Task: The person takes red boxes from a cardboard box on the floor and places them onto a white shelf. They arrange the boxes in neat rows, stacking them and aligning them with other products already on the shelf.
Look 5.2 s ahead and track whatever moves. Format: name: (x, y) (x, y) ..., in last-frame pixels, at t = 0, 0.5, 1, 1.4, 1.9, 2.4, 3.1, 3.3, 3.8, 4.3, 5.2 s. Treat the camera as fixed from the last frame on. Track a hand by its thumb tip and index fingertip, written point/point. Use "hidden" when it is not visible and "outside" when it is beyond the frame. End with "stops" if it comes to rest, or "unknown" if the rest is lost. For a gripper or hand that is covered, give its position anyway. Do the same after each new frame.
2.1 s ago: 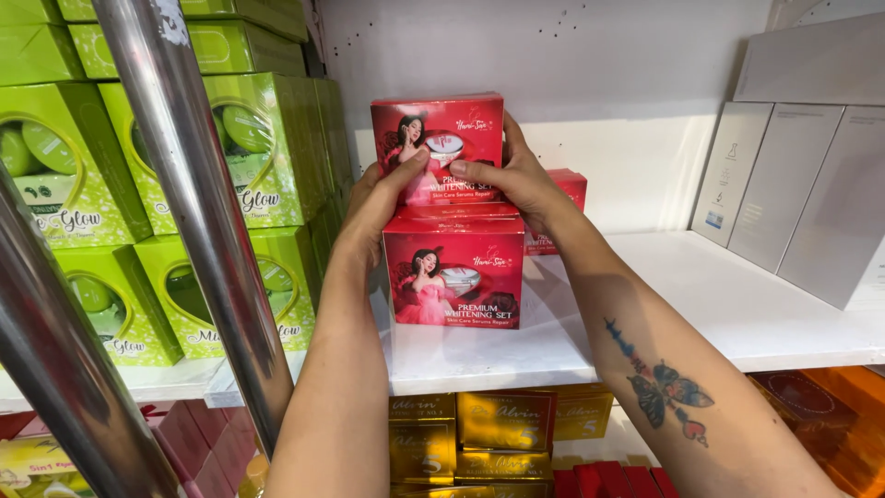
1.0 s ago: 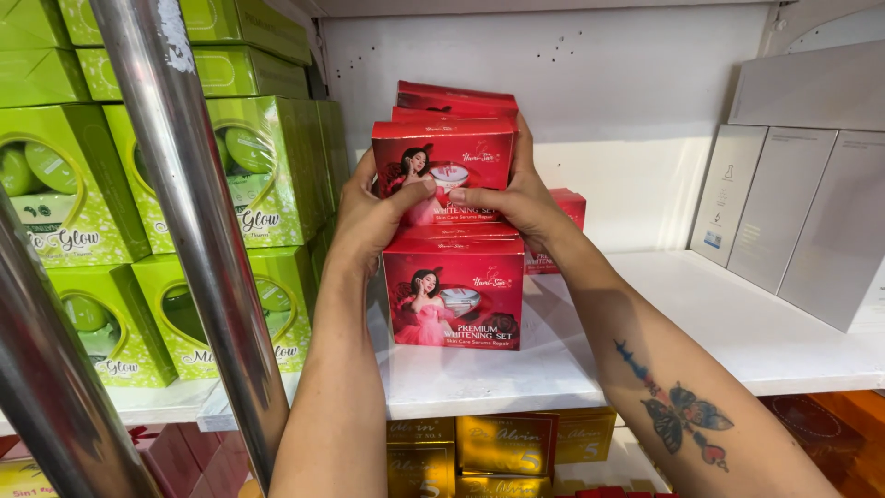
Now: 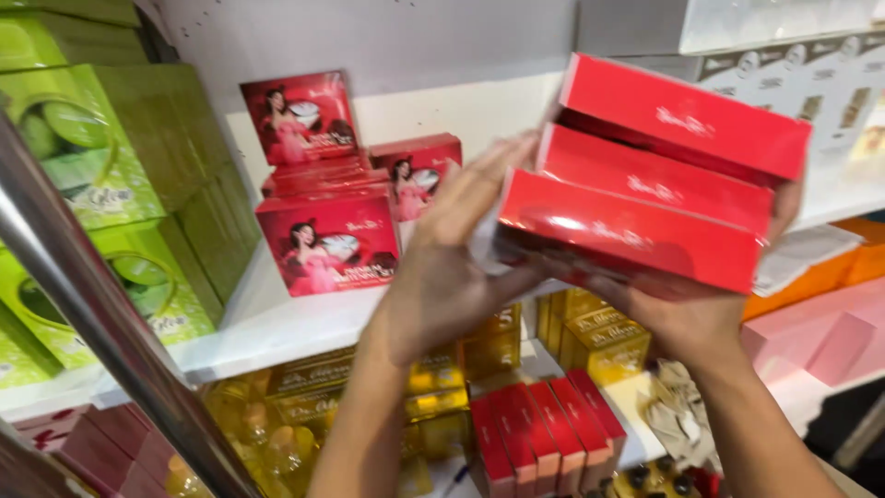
stack of three red boxes: (650, 187) (754, 425) (752, 447) (706, 429) (698, 429) (672, 444) stops
grey cloth: (680, 412) (680, 412) (680, 412) (680, 412) (680, 412) (680, 412) (687, 411) (721, 428) (668, 409) (539, 436) (556, 448)
left hand: (564, 283)/(533, 142) (694, 441)/(651, 342) outside/(620, 439) outside/(613, 456) outside/(650, 444) (696, 496)/(660, 437) outside/(773, 457) outside/(793, 459) (740, 438)/(729, 401) (560, 473)/(522, 415) (307, 176)/(239, 132)
right hand: (598, 287)/(629, 208) (702, 458)/(789, 390) (712, 471)/(781, 428) (651, 460)/(746, 434) outside/(726, 421) (678, 489)/(753, 418) (774, 477)/(751, 440) (816, 439)/(818, 428) (843, 409)/(851, 390) (635, 470)/(625, 445) (527, 237)/(549, 165)

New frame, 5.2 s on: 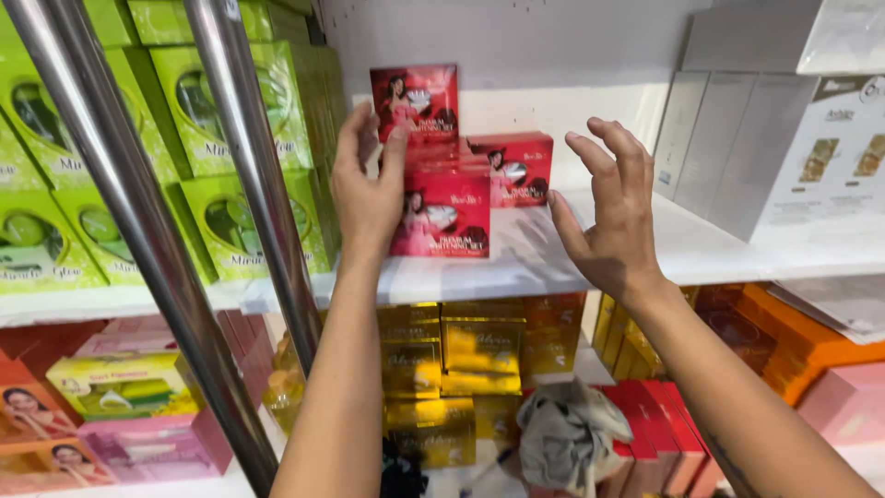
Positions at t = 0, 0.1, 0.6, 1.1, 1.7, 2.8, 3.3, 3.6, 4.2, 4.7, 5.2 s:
single red whitening set box: (416, 104) (416, 104) (416, 104) (407, 103) (463, 33) (514, 142) (514, 142) (514, 142) hidden hidden hidden
stack of four red boxes: (440, 208) (440, 208) (440, 208) (440, 208) (440, 208) (436, 219) (450, 213) (471, 212) (481, 210) (498, 210) (507, 216)
left hand: (403, 127)/(363, 91) (409, 128)/(365, 103) (346, 91)/(359, 100) (340, 101)/(364, 106) (349, 103)/(375, 108) (449, 216)/(359, 178) (459, 220)/(403, 175) (473, 244)/(422, 182) (484, 214)/(411, 192) (512, 234)/(453, 171) (510, 212)/(441, 179)
right hand: (553, 194)/(574, 134) (544, 170)/(565, 110) (496, 137)/(509, 84) (430, 119)/(457, 79) (491, 51)/(509, 21) (533, 164)/(568, 128) (533, 203)/(564, 172) (542, 199)/(555, 170) (534, 192)/(538, 162) (531, 198)/(534, 186) (529, 210)/(540, 176)

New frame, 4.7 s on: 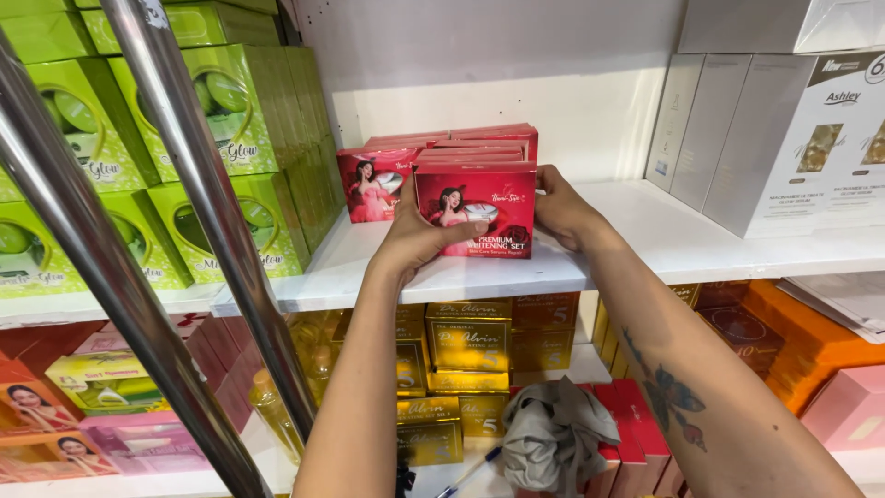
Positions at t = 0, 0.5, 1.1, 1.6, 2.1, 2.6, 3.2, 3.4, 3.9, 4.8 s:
stack of four red boxes: (476, 206) (485, 212) (484, 218) (488, 206) (498, 207) (505, 212) (547, 201) (561, 202) (694, 255) (829, 447)
left hand: (484, 231)/(429, 168) (484, 208)/(419, 176) (474, 214)/(449, 178) (536, 234)/(408, 182) (517, 258)/(417, 166) (518, 250)/(430, 174) (540, 246)/(473, 161) (549, 257)/(486, 161) (661, 332)/(618, 231) outside/(775, 429)
right hand: (515, 193)/(520, 180) (511, 206)/(524, 170) (536, 204)/(529, 182) (548, 217)/(546, 180) (554, 201)/(554, 172) (572, 171)/(563, 165) (571, 211)/(609, 148) (579, 230)/(636, 159) (695, 314)/(783, 252) (847, 495)/outside

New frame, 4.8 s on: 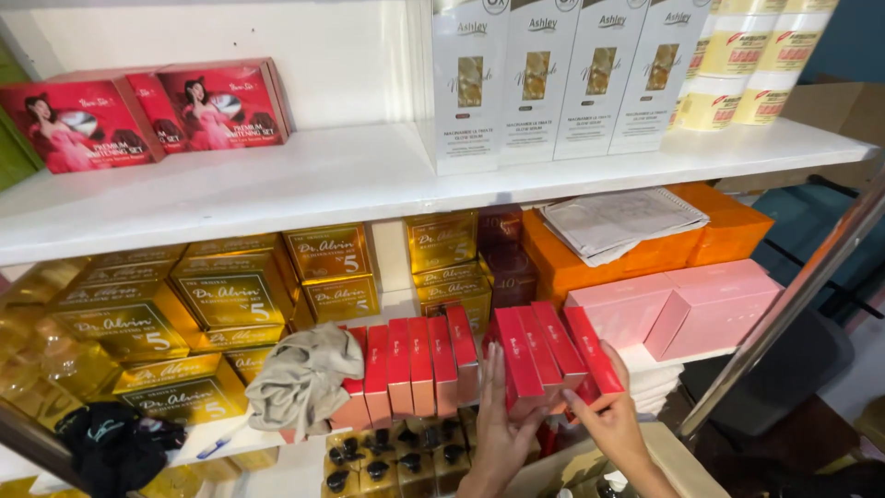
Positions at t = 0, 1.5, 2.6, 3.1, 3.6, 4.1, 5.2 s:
stack of four red boxes: (550, 357) (520, 342) (512, 337) (524, 321) stops
pair of red boxes: (225, 107) (225, 107) (225, 107) (225, 107) (225, 107) (225, 107) (274, 108)
pair of red boxes: (83, 125) (83, 125) (83, 125) (83, 125) (83, 125) (128, 116) (139, 119)
left hand: (543, 408)/(499, 347) (518, 388)/(513, 341) (513, 371)/(512, 322) (356, 241)/(296, 177) (151, 153)/(75, 99) (165, 137)/(78, 111) (184, 165)/(99, 112)
right hand: (568, 394)/(576, 397) (540, 386)/(540, 345) (538, 374)/(526, 327) (427, 295)/(391, 237) (273, 211)/(216, 138) (247, 189)/(265, 104) (276, 153)/(352, 106)

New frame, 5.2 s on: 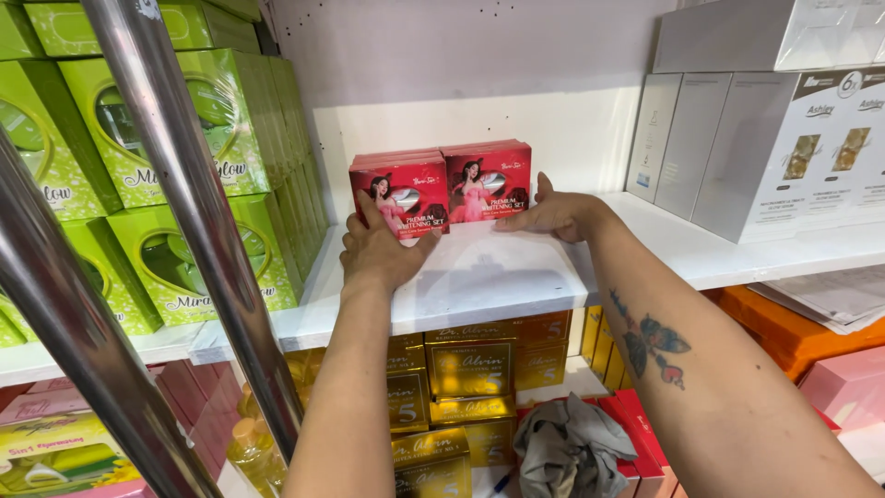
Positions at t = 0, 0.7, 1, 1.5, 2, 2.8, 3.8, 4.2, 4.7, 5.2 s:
pair of red boxes: (488, 183) (490, 186) (490, 188) (492, 191) (551, 178) (547, 183) (463, 163) (469, 164) stops
pair of red boxes: (401, 198) (408, 202) (405, 201) (394, 200) (398, 205) (461, 199) (474, 207) (476, 213) (480, 216) (485, 215)
left hand: (438, 240)/(357, 193) (451, 253)/(404, 187) (470, 247)/(418, 191) (451, 188)/(428, 142) (364, 174)/(329, 207) (465, 227)/(421, 193) (468, 175)/(398, 148) (481, 244)/(418, 177) (487, 241)/(417, 182) (490, 237)/(426, 172)
right hand: (500, 226)/(552, 179) (498, 213)/(515, 171) (491, 196)/(515, 169) (489, 195)/(525, 153) (537, 179)/(600, 129) (536, 188)/(596, 131) (485, 198)/(491, 150) (491, 226)/(496, 174) (495, 225)/(491, 181) (498, 223)/(497, 173)

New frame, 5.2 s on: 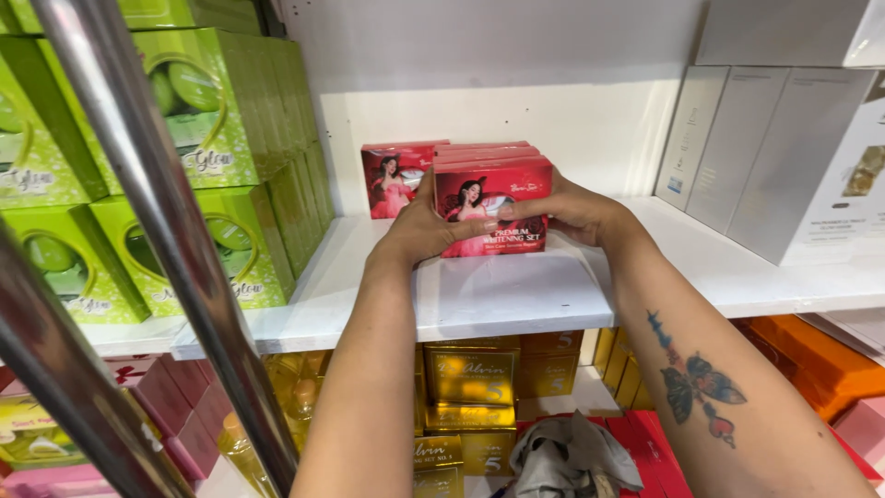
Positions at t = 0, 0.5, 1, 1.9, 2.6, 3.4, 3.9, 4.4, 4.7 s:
pair of red boxes: (483, 151) (480, 153) (481, 152) (480, 148) (510, 200) (516, 180) (523, 187) (635, 210) (856, 330)
pair of red boxes: (492, 208) (492, 209) (490, 209) (474, 207) (454, 205) (454, 179) (457, 185) (546, 210) (730, 354)
left hand: (495, 233)/(431, 156) (493, 212)/(446, 167) (452, 233)/(431, 169) (439, 220)/(409, 172) (422, 156)/(436, 194) (496, 226)/(412, 149) (504, 215)/(424, 145) (590, 264)/(507, 192) (784, 428)/(728, 401)
right hand: (504, 218)/(510, 162) (502, 210)/(529, 156) (503, 212)/(535, 149) (542, 131)/(520, 152) (497, 185)/(539, 174) (494, 197)/(564, 114) (516, 225)/(567, 147) (614, 268)/(693, 170) (823, 415)/outside

